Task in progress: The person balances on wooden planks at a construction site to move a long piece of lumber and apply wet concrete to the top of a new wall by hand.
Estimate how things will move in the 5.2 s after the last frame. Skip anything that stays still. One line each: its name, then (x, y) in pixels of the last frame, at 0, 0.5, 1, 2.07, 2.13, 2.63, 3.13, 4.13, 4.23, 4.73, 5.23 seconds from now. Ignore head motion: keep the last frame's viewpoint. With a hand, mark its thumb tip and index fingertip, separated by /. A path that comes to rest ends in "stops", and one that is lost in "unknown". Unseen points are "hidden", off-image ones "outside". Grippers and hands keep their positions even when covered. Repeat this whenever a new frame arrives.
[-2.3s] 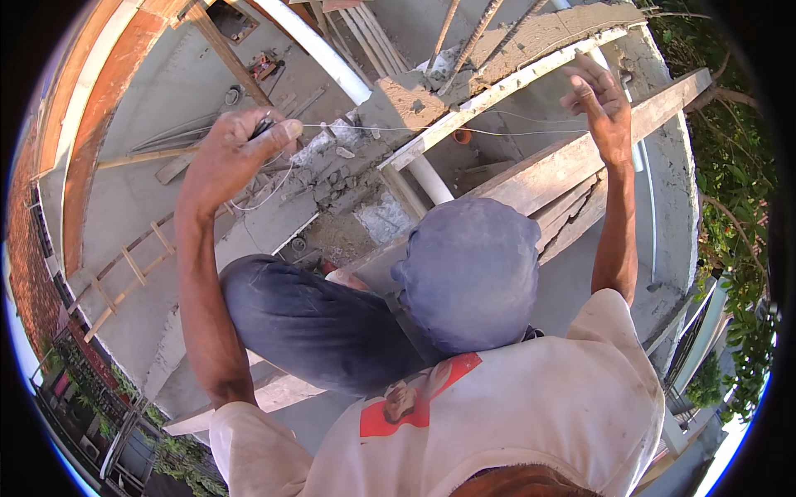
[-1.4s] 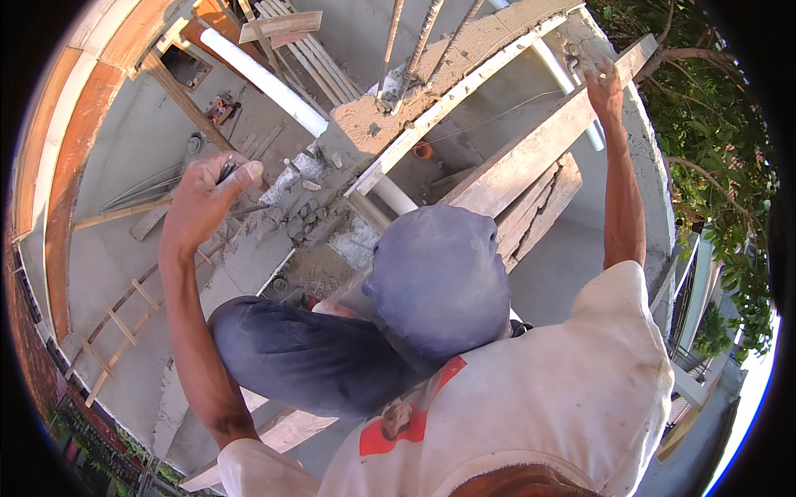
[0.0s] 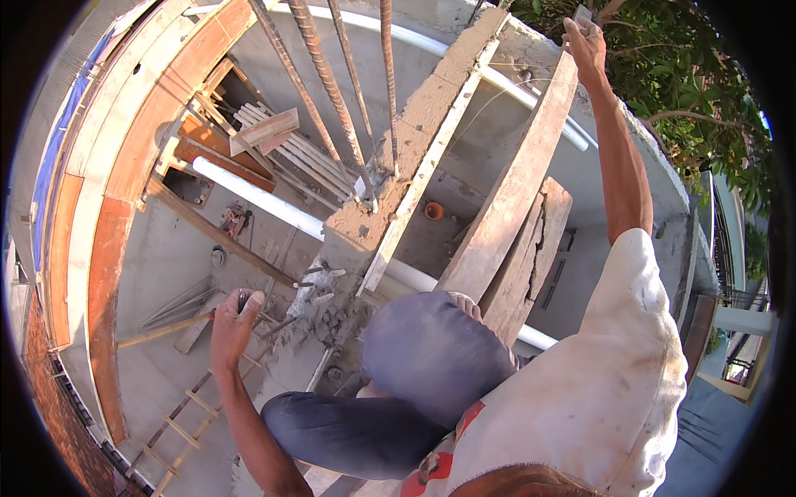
small bunch of metal nails: (243, 299) (275, 283) (284, 255) (269, 279) (271, 278) (271, 289) (258, 304) (257, 311) (253, 306) (256, 295) (270, 281)
left hand: (257, 295)/(254, 305) (279, 282)/(277, 285) (288, 260)/(295, 260) (271, 283)/(283, 286) (273, 286)/(284, 288) (269, 295)/(282, 297) (268, 304)/(276, 309) (259, 311)/(267, 318) (257, 308)/(264, 315) (258, 297)/(266, 305) (271, 287)/(279, 293)
right hand: (564, 18)/(575, 19) outside outside outside outside outside outside outside/(304, 1) outside/(306, 2) outside outside

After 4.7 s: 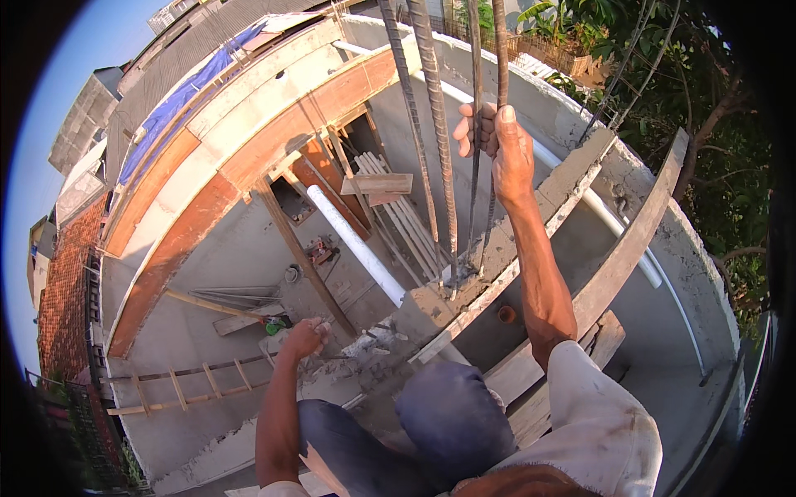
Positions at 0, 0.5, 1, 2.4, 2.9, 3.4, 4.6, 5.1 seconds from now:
small bunch of metal nails: (322, 323) (340, 317) (331, 324) (373, 298) (359, 304) (356, 313) (361, 313) (354, 319)
left hand: (324, 326)/(326, 335) (339, 323)/(343, 331) (332, 329)/(336, 336) (368, 312)/(376, 302) (354, 316)/(363, 312) (355, 323)/(362, 323) (361, 329)/(364, 327) (348, 330)/(358, 332)
right hand: (511, 107)/(465, 109) (518, 102)/(472, 104) (512, 102)/(469, 105) (539, 79)/(497, 90) (535, 78)/(503, 89) (522, 77)/(502, 93) (528, 75)/(510, 91) (524, 79)/(500, 91)

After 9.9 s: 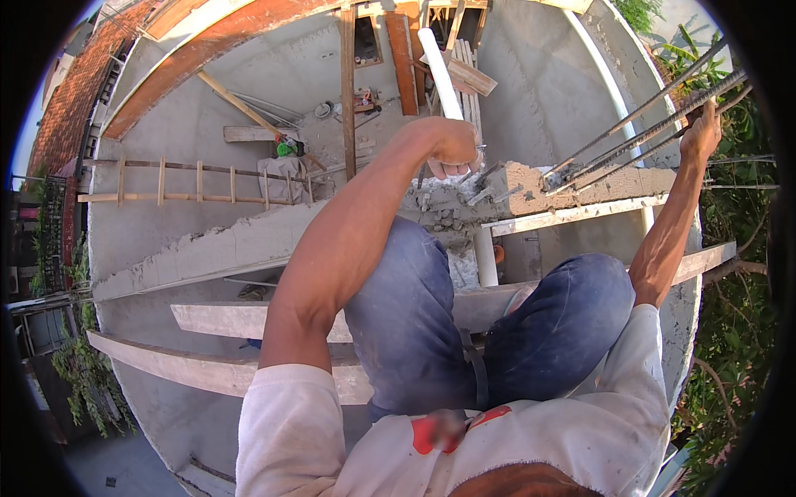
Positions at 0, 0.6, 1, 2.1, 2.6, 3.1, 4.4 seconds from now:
small bunch of metal nails: (480, 148) (481, 147) (481, 148) (480, 148) (478, 147) (475, 148) (461, 144)
left hand: (476, 158)/(470, 168) (475, 160)/(472, 168) (477, 159)/(471, 168) (473, 162)/(471, 169) (472, 157)/(469, 166) (471, 156)/(465, 166) (469, 158)/(451, 164)

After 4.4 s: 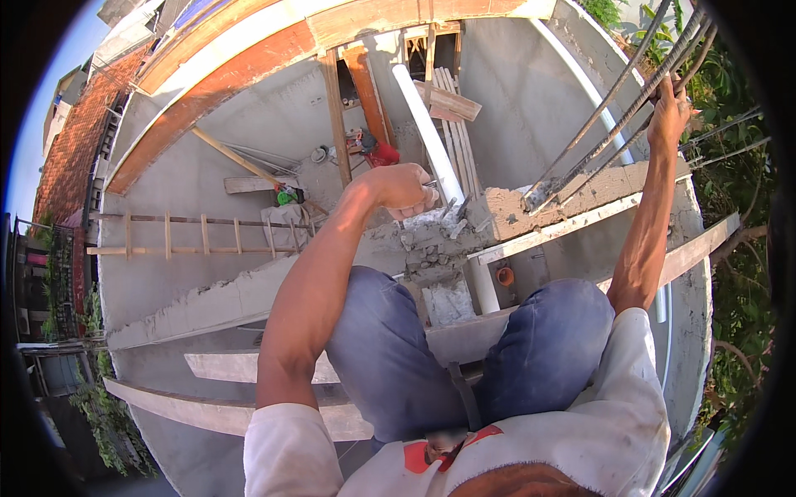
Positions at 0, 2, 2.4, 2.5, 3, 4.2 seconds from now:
small bunch of metal nails: (429, 183) (419, 168) (428, 167) (424, 168) (423, 171) hidden
left hand: (438, 195)/(423, 204) (419, 175)/(423, 181) (431, 175)/(425, 184) stops

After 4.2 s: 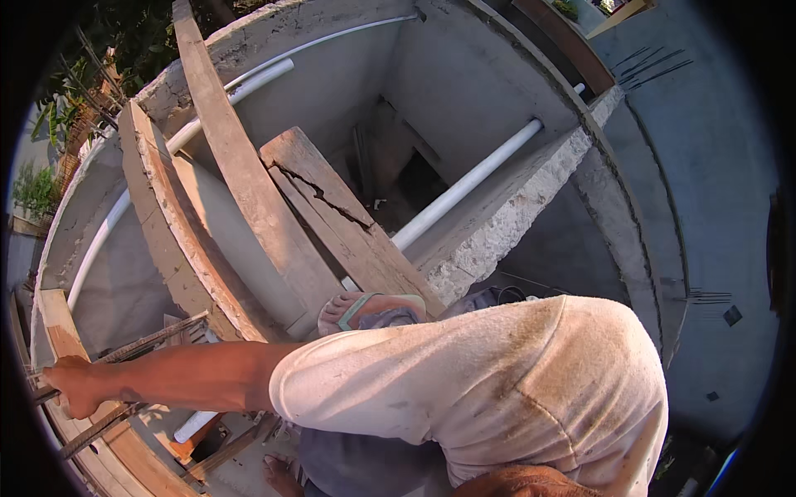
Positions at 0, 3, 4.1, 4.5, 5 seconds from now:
left hand: (257, 452)/(267, 450) (269, 465)/(279, 458) stops
right hand: (70, 407)/(62, 388) (41, 340)/(41, 337) (43, 350)/(43, 339) (42, 350)/(44, 342) (40, 341)/(42, 335)

